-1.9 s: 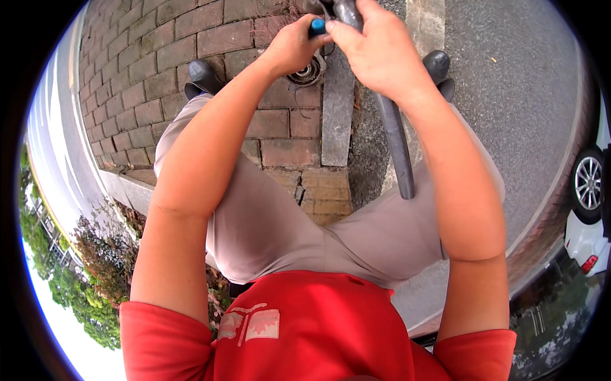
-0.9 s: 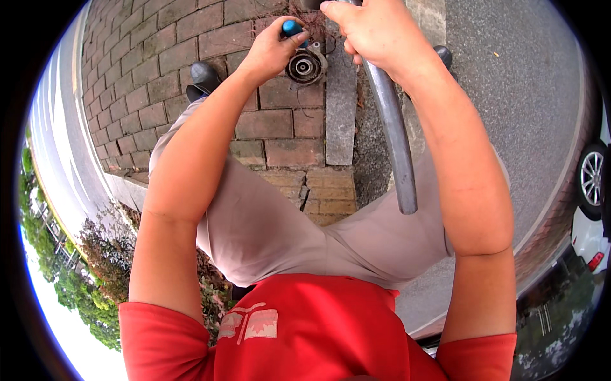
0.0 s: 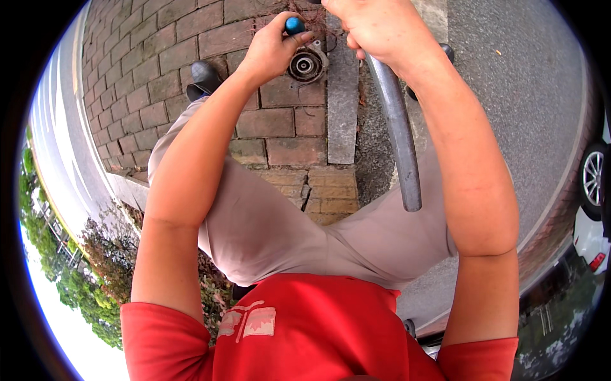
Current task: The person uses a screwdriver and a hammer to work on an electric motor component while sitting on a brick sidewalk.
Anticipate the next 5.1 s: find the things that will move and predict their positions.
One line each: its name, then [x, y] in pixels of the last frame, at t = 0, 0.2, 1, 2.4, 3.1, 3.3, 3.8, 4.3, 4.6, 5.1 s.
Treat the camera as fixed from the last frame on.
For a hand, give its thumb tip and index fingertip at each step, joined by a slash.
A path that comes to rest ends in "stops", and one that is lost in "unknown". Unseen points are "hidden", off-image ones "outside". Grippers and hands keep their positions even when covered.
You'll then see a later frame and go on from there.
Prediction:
blue-handled screwdriver: [295, 30] [300, 30] [303, 28] [300, 37] [301, 41] [290, 39] [292, 39] [292, 42] [290, 38] [275, 33]
ball-peen hammer with metal handle: [386, 76] [384, 77] [374, 81] [353, 69] [341, 67] [338, 66] [337, 61] [330, 64] [335, 65] [348, 58]
left hand: [308, 35]/[301, 21] [314, 36]/[304, 22] [315, 37]/[307, 25] [311, 44]/[298, 36] [310, 50]/[299, 36] [301, 47]/[288, 36] [305, 47]/[294, 31] [301, 51]/[293, 33] [300, 48]/[292, 30] [295, 34]/[275, 30]
right hand: outside outside/[340, 1] [317, 18]/[326, 4] [305, 30]/outside [304, 20]/outside [300, 20]/outside [298, 16]/outside [288, 17]/outside [291, 17]/outside [296, 3]/outside

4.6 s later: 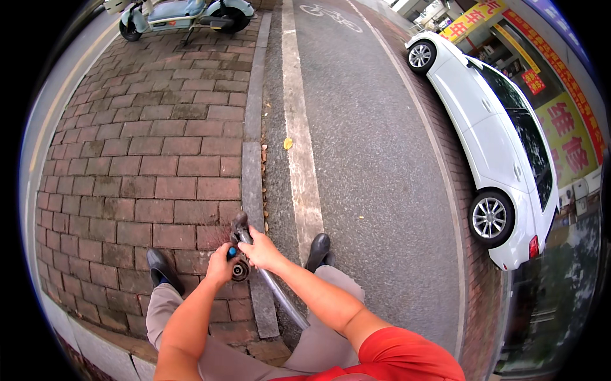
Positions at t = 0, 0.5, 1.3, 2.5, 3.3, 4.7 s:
ball-peen hammer with metal handle: [264, 271] [272, 268] [283, 262] [279, 270] stops
left hand: [238, 260]/[232, 247] [235, 251]/[222, 245] [242, 250]/[237, 243] [249, 254]/[245, 245] [243, 255]/[240, 248] [244, 249]/[236, 241]
right hand: [239, 244]/[246, 226] [245, 238]/[248, 233] [256, 226]/[259, 228] [254, 256]/[252, 237] [257, 243]/[256, 229] [255, 242]/[252, 223]

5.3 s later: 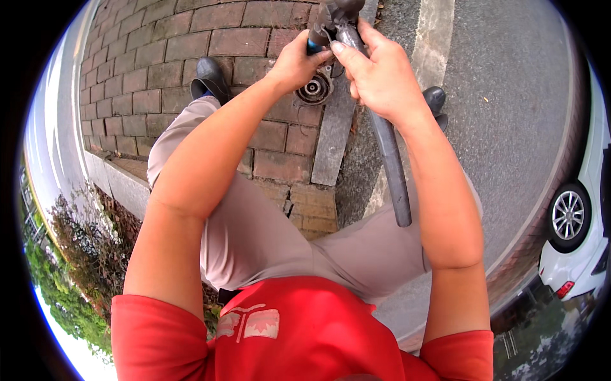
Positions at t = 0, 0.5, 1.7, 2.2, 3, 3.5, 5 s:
ball-peen hammer with metal handle: [376, 108] [378, 104] [370, 94] [368, 93] [365, 93] [364, 96] [372, 100]
left hand: [332, 54]/[322, 40] [325, 53]/[319, 40] [326, 51]/[315, 40] [327, 51]/[315, 42] [321, 56]/[307, 46] [323, 55]/[312, 42] [322, 60]/[312, 49]
right hand: [334, 48]/[340, 32] [343, 41]/[347, 14] [330, 26]/outside [324, 25]/outside [325, 27]/[328, 5] [320, 34]/[319, 11] [327, 45]/[336, 17]

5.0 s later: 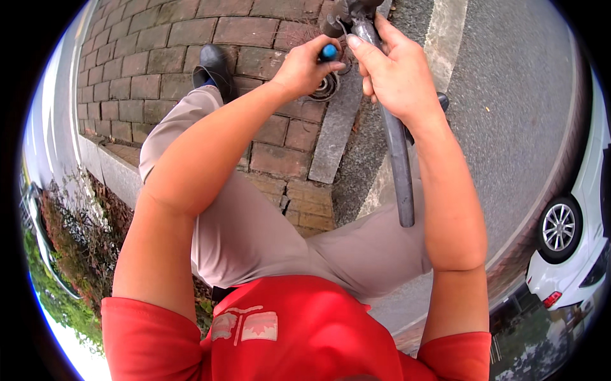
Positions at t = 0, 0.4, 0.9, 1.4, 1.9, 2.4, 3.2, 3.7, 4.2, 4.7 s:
blue-handled screwdriver: [327, 54] [325, 43] [323, 44] [321, 42] [321, 41] [321, 40] [331, 134] [337, 178] [343, 131] [340, 128]
ball-peen hammer with metal handle: [389, 103] [395, 103] [391, 102] [391, 103] [379, 106] [399, 106] [427, 133] [460, 196] [450, 174] [438, 168]
left hand: [334, 56]/[324, 44] [341, 54]/[333, 39] [338, 55]/[330, 42] [336, 51]/[328, 40] [341, 54]/[332, 40] [338, 53]/[333, 39] [323, 143]/[340, 133] [334, 184]/[345, 179] [341, 141]/[352, 134] [337, 138]/[349, 129]
right hand: [350, 42]/[359, 15] [364, 31]/[363, 8] [356, 35]/[354, 15] [356, 33]/[355, 10] [334, 48]/[340, 31] [357, 42]/[359, 18] [408, 71]/[413, 43] [466, 163]/[484, 157] [451, 139]/[469, 135] [420, 143]/[447, 123]

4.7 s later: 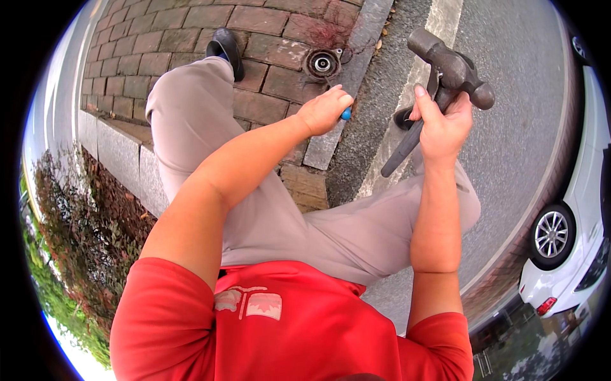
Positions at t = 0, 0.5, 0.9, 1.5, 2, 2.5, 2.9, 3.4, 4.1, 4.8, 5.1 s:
ball-peen hammer with metal handle: [433, 112] [403, 127] [397, 131] [394, 130] [390, 131] [390, 130] [390, 133] [379, 134] [378, 139] [378, 128] [388, 120]
left hand: [337, 114]/[348, 105] [339, 113]/[347, 105] [338, 114]/[348, 108] [338, 115]/[348, 110] [338, 114]/[348, 108] [338, 115]/[350, 107] [335, 111]/[347, 102] [334, 105]/[345, 98] [338, 109]/[347, 99] [326, 113]/[349, 105] [332, 121]/[345, 119]
right hand: [415, 88]/[438, 74] [385, 116]/[396, 101] [374, 125]/[392, 98] [371, 124]/[387, 98] [369, 127]/[383, 99] [369, 126]/[383, 99] [370, 131]/[384, 103] [365, 133]/[376, 103] [365, 140]/[375, 113] [369, 131]/[377, 111] [372, 114]/[382, 100]

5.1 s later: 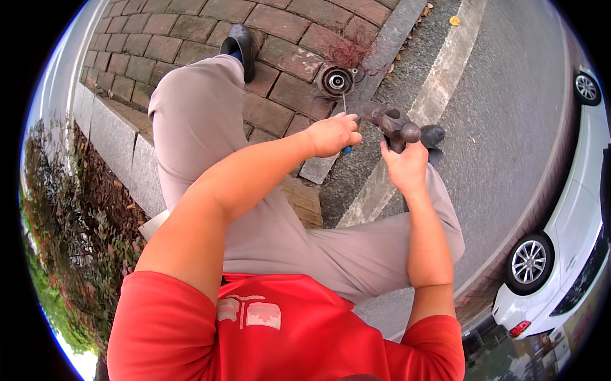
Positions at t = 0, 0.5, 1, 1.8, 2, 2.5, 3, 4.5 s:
blue-handled screwdriver: [347, 132] [352, 123] [355, 119] [355, 122] [358, 124] [361, 90] [370, 15] [353, 64]
ball-peen hammer with metal handle: [397, 150] [417, 151] [408, 158] [410, 154] [417, 146] [439, 137] [399, 139] [357, 117]
left hand: [339, 140]/[352, 139] [343, 130]/[361, 127] [347, 127]/[366, 119] [349, 129]/[363, 125] [351, 128]/[367, 127] [363, 96]/[370, 85] [390, 27]/[381, 13] [328, 65]/[339, 61]
right hand: [383, 142]/[394, 129] [392, 138]/[405, 126] [385, 151]/[396, 137] [385, 139]/[400, 129] [390, 128]/[403, 124] [398, 113]/[407, 112] [383, 120]/[394, 119] [355, 87]/[355, 91]

